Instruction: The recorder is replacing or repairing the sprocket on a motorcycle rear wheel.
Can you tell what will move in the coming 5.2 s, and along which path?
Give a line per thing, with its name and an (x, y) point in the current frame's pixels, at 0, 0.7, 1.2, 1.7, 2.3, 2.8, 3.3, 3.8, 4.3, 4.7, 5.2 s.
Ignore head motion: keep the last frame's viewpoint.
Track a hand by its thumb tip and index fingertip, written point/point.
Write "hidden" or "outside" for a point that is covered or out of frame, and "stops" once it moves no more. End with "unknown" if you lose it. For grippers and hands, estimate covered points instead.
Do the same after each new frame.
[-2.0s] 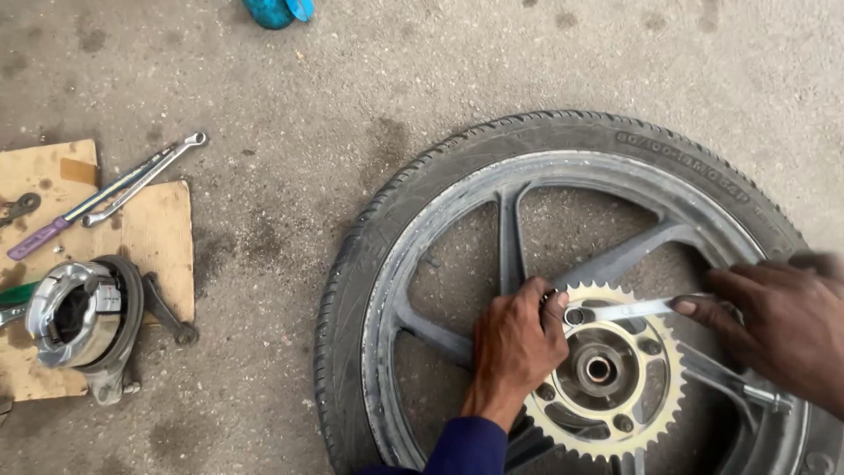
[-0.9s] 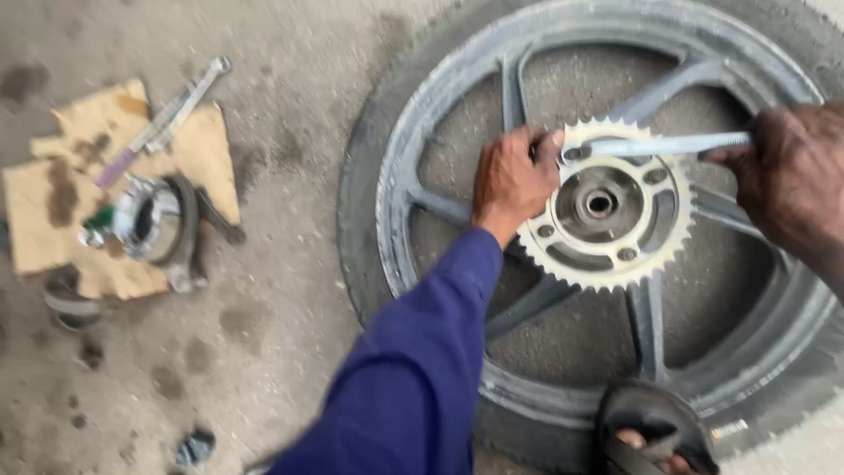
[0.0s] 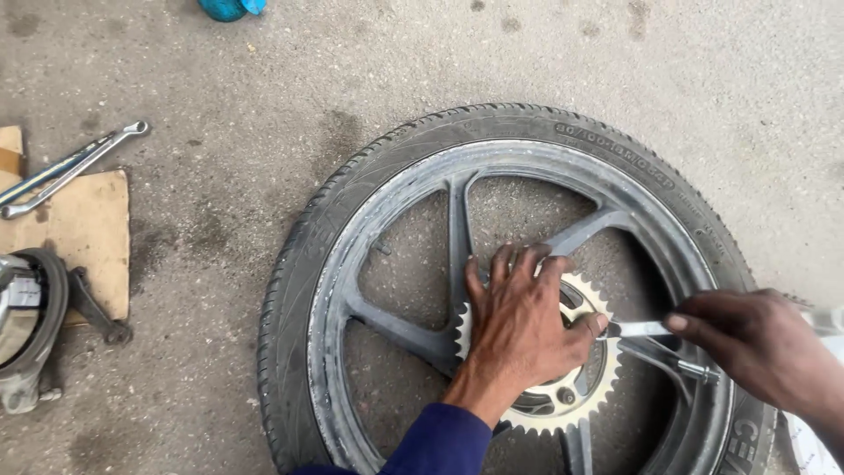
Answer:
long silver ring spanner: (712, 326) (716, 374) (638, 427) (700, 263) (715, 329) (710, 366) (660, 402) (662, 406) (750, 316) (703, 363) (718, 291)
left hand: (600, 326)/(563, 262) (616, 327)/(565, 258) (595, 315)/(566, 251) (601, 314)/(582, 260) (608, 319)/(579, 253) (620, 322)/(585, 253) (618, 307)/(585, 249) (610, 310)/(582, 255) (614, 303)/(588, 260) (612, 303)/(580, 254) (590, 280)/(583, 257)
right hand: (679, 328)/(681, 335) (684, 365)/(692, 373) (650, 413)/(651, 423) (673, 272)/(668, 270) (677, 327)/(674, 326) (681, 361)/(686, 374) (665, 388)/(655, 396) (658, 396)/(661, 384) (694, 308)/(695, 314) (673, 345)/(670, 339) (675, 291)/(667, 304)

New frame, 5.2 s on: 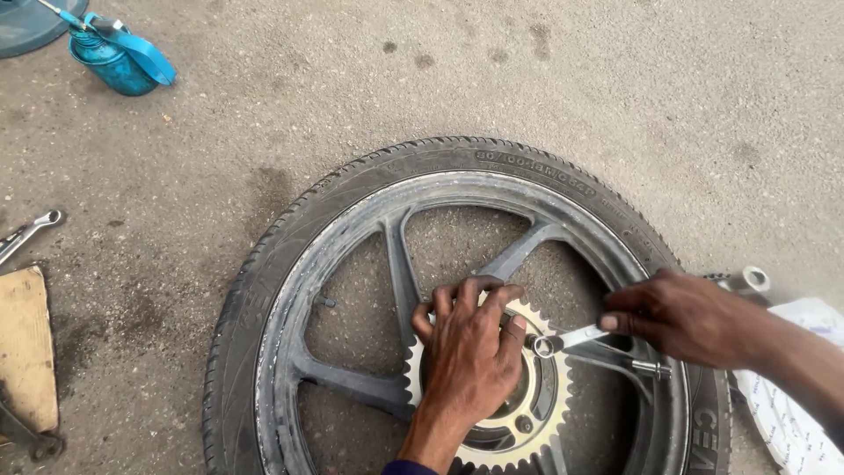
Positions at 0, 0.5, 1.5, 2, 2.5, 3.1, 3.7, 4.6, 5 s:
long silver ring spanner: (644, 314) (593, 426) (619, 291) (652, 303) (642, 408) (597, 428) (629, 282) (604, 421) (623, 271)
left hand: (523, 323)/(516, 298) (540, 340)/(513, 291) (536, 351)/(509, 301) (542, 344)/(515, 293) (544, 345)/(520, 299) (543, 334)/(526, 292) (538, 330)/(527, 296) (548, 338)/(528, 292) (549, 345)/(522, 288)
right hand: (605, 320)/(604, 330) (587, 426)/(592, 412) (590, 313)/(592, 305) (610, 322)/(610, 312) (606, 396)/(611, 401) (599, 427)/(594, 423) (597, 316)/(587, 302) (595, 417)/(600, 405) (595, 313)/(599, 305)

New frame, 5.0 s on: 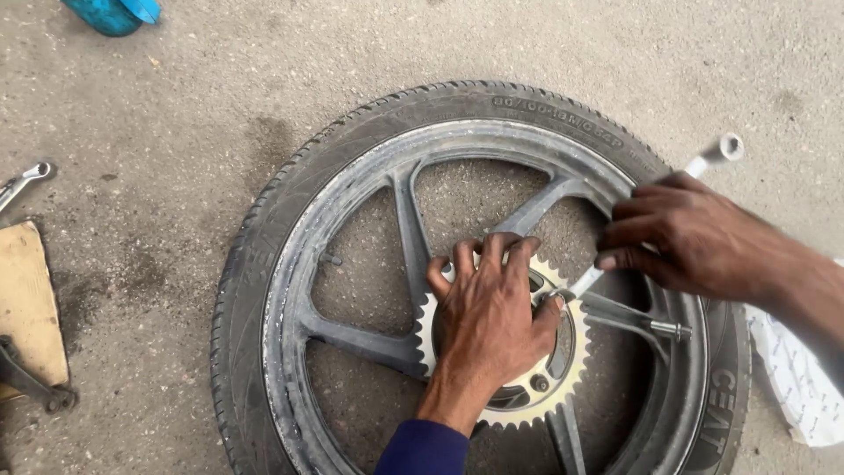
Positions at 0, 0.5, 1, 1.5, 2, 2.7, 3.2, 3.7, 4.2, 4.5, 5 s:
long silver ring spanner: (640, 227) (686, 333) (648, 263) (676, 270) (655, 362) (667, 333) (653, 251) (662, 316) (662, 308) (659, 345) (596, 345)
left hand: (556, 305)/(529, 246) (540, 275)/(537, 251) (553, 307)/(533, 253) (547, 307)/(537, 252) (567, 304)/(542, 241) (565, 294)/(530, 236) (547, 309)/(520, 241) (535, 294)/(516, 241) (532, 294)/(514, 241) (535, 302)/(519, 250) (405, 358)/(383, 323)
right hand: (608, 272)/(611, 263) (650, 322)/(655, 333) (609, 287)/(603, 275) (618, 298)/(621, 288) (642, 350)/(639, 360) (636, 309)/(642, 324) (610, 285)/(603, 277) (586, 321)/(610, 307) (615, 318)/(629, 305) (616, 333)/(642, 330) (566, 350)/(569, 346)

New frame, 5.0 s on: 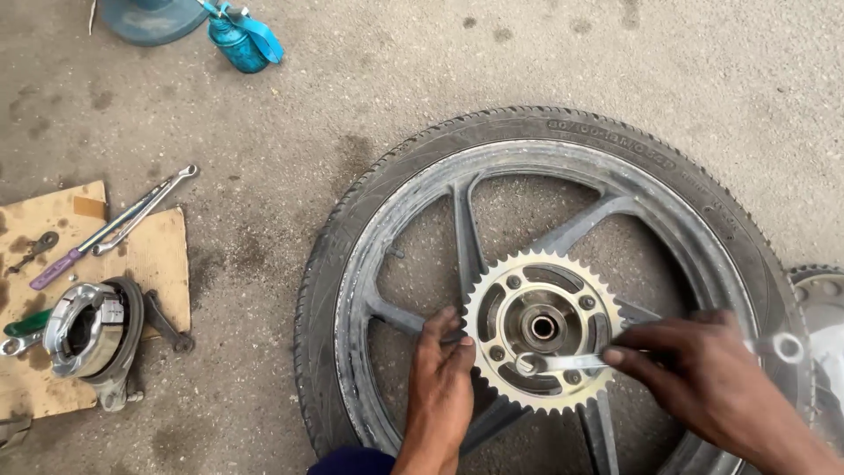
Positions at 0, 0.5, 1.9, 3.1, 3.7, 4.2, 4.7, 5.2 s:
long silver ring spanner: (653, 356) (608, 300) (638, 421) (638, 403) (628, 386) (625, 344) (501, 470) (633, 353)
left hand: (464, 337)/(448, 309) (483, 337)/(487, 334) (513, 370)/(486, 322) (507, 359)/(468, 319) (503, 361)/(465, 319) (510, 375)/(473, 326) (509, 360)/(470, 324) (506, 359)/(468, 321)
right hand: (620, 356)/(626, 357) (561, 325)/(565, 313) (584, 404)/(584, 399) (575, 387)/(574, 378) (555, 377)/(554, 381) (581, 363)/(562, 358) (506, 447)/(504, 417) (578, 358)/(579, 348)

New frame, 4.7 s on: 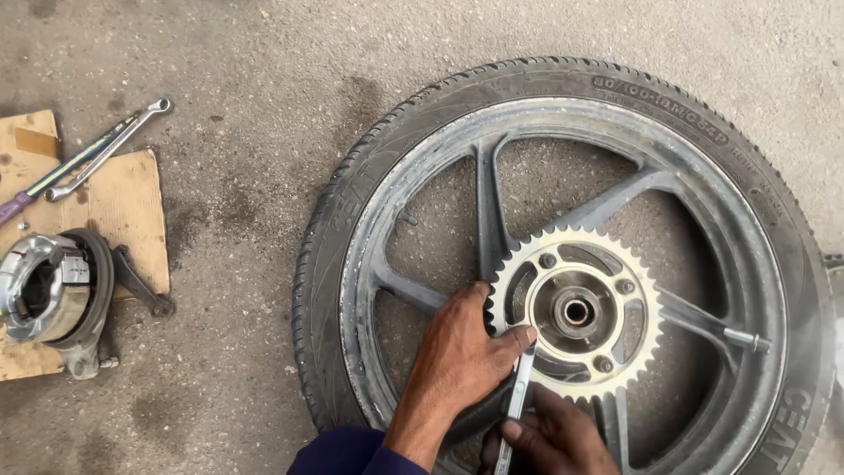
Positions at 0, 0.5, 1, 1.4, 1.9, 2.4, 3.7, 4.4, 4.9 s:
long silver ring spanner: (508, 442) (660, 333) (652, 400) (571, 445) (669, 319) (631, 444) (670, 349) (646, 369) (676, 362)
left hand: (532, 341)/(484, 297) (529, 340)/(483, 294) (534, 343)/(490, 292) (539, 331)/(492, 290) (545, 354)/(497, 287) (553, 338)/(491, 274) (540, 333)/(497, 276) (527, 296)/(502, 267) (528, 290)/(506, 264)
right hand: (515, 421)/(510, 388) (600, 336)/(598, 324) (628, 396)/(604, 380) (577, 433)/(576, 435) (626, 337)/(626, 324) (624, 418)/(631, 421) (630, 353)/(630, 343) (659, 396)/(688, 404) (701, 373)/(712, 384)

